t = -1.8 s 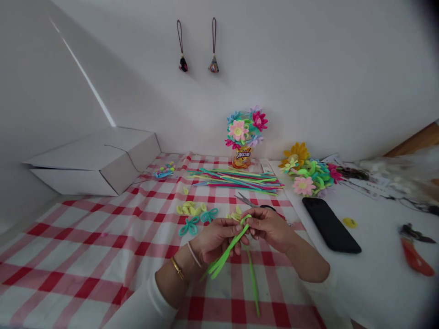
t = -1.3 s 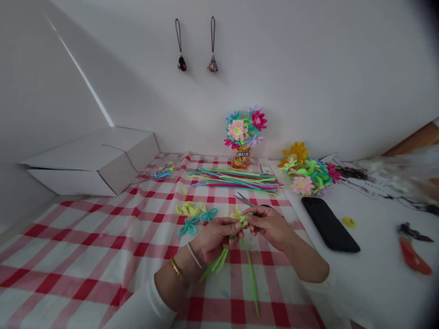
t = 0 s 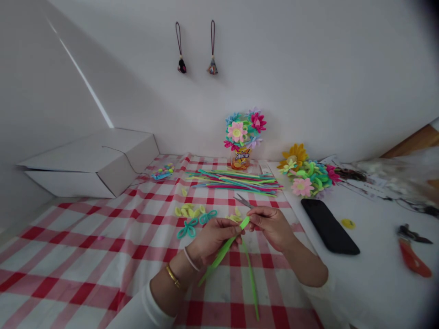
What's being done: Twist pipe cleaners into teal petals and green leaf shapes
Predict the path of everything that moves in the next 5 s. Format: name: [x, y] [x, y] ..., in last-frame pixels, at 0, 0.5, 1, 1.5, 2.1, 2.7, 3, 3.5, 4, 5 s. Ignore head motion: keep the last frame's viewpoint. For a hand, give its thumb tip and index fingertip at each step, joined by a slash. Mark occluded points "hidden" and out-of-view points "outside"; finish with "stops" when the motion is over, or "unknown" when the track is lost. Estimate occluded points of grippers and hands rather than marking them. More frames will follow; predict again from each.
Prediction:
green pipe cleaner leaf: [234, 238] [235, 232] [236, 237] [236, 235] [227, 219] [234, 214] [243, 222] [242, 224] [246, 241] [245, 245]
left hand: [243, 229]/[243, 231] [241, 226]/[241, 230] [244, 228]/[244, 232] [242, 229]/[243, 232] [229, 212]/[231, 214] [233, 217]/[235, 220] [239, 227]/[242, 234] [238, 224]/[239, 227] [244, 235]/[244, 234] [242, 237]/[240, 242]
right hand: [249, 217]/[248, 214] [261, 203]/[257, 200] [250, 214]/[246, 214] [250, 213]/[247, 212] [240, 224]/[240, 223] [250, 216]/[249, 220] [253, 210]/[256, 216] [256, 227]/[255, 226] [248, 229]/[243, 232] [244, 232]/[242, 238]

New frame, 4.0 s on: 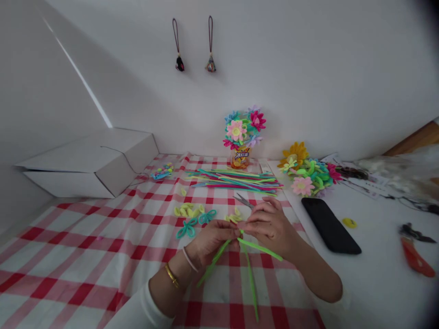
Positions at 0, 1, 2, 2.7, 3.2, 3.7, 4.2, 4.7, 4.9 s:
green pipe cleaner leaf: [246, 241] [245, 245] [242, 215] [240, 218] [238, 217] [237, 227] [237, 232] [240, 242] [237, 233]
left hand: [243, 235]/[243, 234] [241, 238]/[239, 243] [240, 223]/[244, 227] [237, 223]/[242, 219] [236, 221]/[232, 217] [237, 223]/[233, 219] [241, 224]/[239, 226] [243, 234]/[240, 238] [236, 228]/[232, 232]
right hand: [247, 229]/[242, 232] [244, 232]/[241, 238] [245, 222]/[243, 226] [243, 221]/[241, 221] [245, 219]/[242, 221] [239, 226]/[234, 229] [240, 228]/[235, 233] [247, 227]/[243, 231] [244, 231]/[242, 234]

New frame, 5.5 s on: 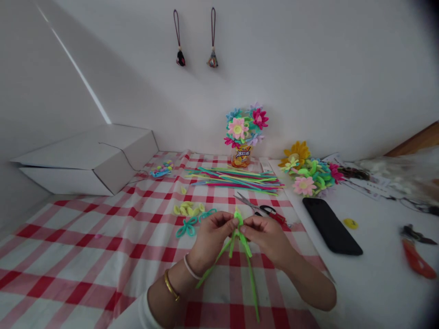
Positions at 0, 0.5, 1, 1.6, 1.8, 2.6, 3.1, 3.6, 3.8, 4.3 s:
green pipe cleaner leaf: [238, 230] [239, 231] [241, 237] [243, 238] [244, 238] [245, 235] [235, 231] [240, 231] [241, 233] [243, 245]
left hand: [240, 221]/[238, 223] [240, 224]/[235, 221] [241, 232]/[237, 234] [244, 227]/[239, 229] [244, 227]/[240, 228] [241, 228]/[240, 231] [235, 217]/[228, 218] [237, 219]/[233, 217] [238, 220]/[235, 220] [237, 233]/[236, 235]
right hand: [241, 228]/[240, 235] [239, 227]/[241, 234] [243, 227]/[241, 223] [247, 228]/[244, 226] [248, 226]/[240, 228] [243, 228]/[244, 229] [236, 230]/[234, 237] [240, 231]/[236, 235] [242, 231]/[239, 237] [247, 247]/[249, 250]

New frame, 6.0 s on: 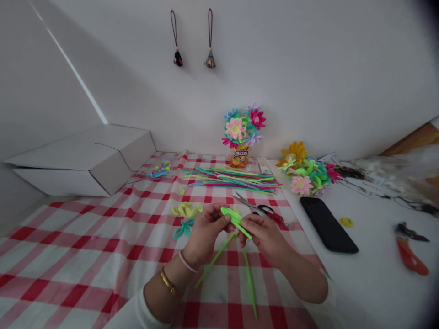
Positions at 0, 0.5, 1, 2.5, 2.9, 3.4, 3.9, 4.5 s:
green pipe cleaner leaf: [234, 219] [233, 218] [231, 224] [227, 241] [226, 242] [226, 242] [232, 240] [231, 238]
left hand: [234, 217]/[228, 209] [237, 222]/[230, 212] [235, 217]/[229, 217] [237, 233]/[236, 235] [237, 235]/[237, 235] [238, 236]/[235, 235] [239, 244]/[240, 248] [239, 234]/[236, 236]
right hand: [241, 221]/[239, 232] [239, 223]/[238, 234] [238, 228]/[235, 237] [243, 233]/[233, 229] [242, 235]/[236, 234] [244, 234]/[238, 238] [242, 242]/[245, 245] [241, 234]/[242, 240]

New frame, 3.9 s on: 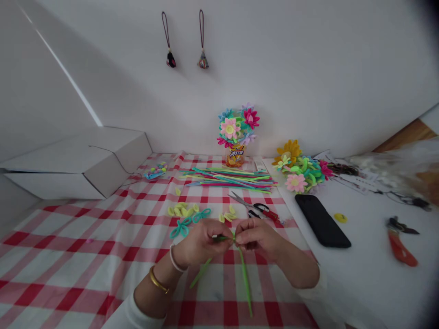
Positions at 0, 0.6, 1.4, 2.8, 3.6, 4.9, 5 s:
green pipe cleaner leaf: [226, 239] [225, 237] [225, 236] [224, 232] [229, 216] [226, 217] [225, 217]
left hand: [233, 242]/[234, 246] [233, 232]/[230, 234] [233, 232]/[230, 233] [230, 226]/[228, 227] [224, 216]/[224, 217] [216, 208]/[217, 214] [216, 210]/[215, 215]
right hand: [237, 240]/[239, 243] [235, 233]/[236, 239] [237, 231]/[240, 237] [239, 228]/[234, 228] [240, 217]/[238, 215] [235, 226]/[233, 226] [234, 227]/[232, 228]

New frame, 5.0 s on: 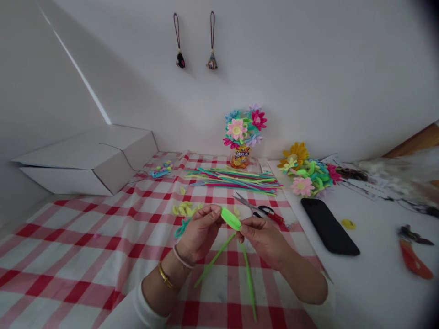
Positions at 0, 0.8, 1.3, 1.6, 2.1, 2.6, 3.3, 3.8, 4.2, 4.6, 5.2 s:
green pipe cleaner leaf: [231, 218] [234, 212] [231, 220] [232, 219] [232, 221] [231, 222] [228, 218] [230, 210] [232, 212] [235, 216] [246, 228]
left hand: [223, 210]/[222, 216] [223, 208]/[225, 201] [225, 210]/[224, 210] [225, 211]/[225, 212] [224, 211]/[225, 215] [224, 211]/[221, 221] [220, 207]/[216, 217] [225, 209]/[226, 218] [239, 225]/[235, 225] [241, 233]/[240, 233] [242, 238]/[242, 237]
right hand: [241, 229]/[238, 229] [246, 218]/[244, 221] [238, 229]/[234, 226] [238, 226]/[236, 227] [238, 230]/[237, 234] [238, 229]/[239, 234] [238, 229]/[238, 231] [240, 224]/[242, 224] [237, 228]/[240, 229] [249, 215]/[245, 220] [253, 214]/[255, 218]

